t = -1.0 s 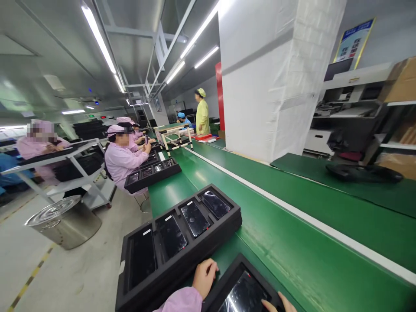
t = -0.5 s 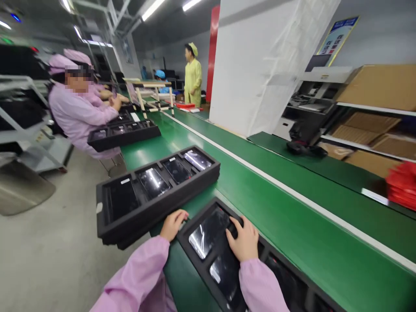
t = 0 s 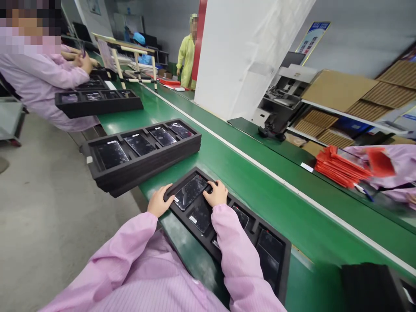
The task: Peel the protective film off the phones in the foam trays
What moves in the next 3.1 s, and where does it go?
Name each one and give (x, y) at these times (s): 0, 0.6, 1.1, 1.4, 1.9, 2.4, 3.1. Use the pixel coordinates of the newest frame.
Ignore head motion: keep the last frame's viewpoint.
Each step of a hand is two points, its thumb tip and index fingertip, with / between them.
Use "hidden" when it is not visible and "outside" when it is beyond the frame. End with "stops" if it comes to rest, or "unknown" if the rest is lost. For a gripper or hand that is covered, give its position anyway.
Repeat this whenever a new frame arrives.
clear protective film with white label: (190, 192) (190, 192) (192, 205) (192, 210) (199, 214) (187, 207) (175, 203)
right hand: (206, 190)/(208, 182) (200, 181)/(200, 177) (201, 181)/(199, 180) (202, 181)/(198, 182) (208, 183)/(204, 185) (202, 183)/(200, 178) (184, 181)/(180, 181)

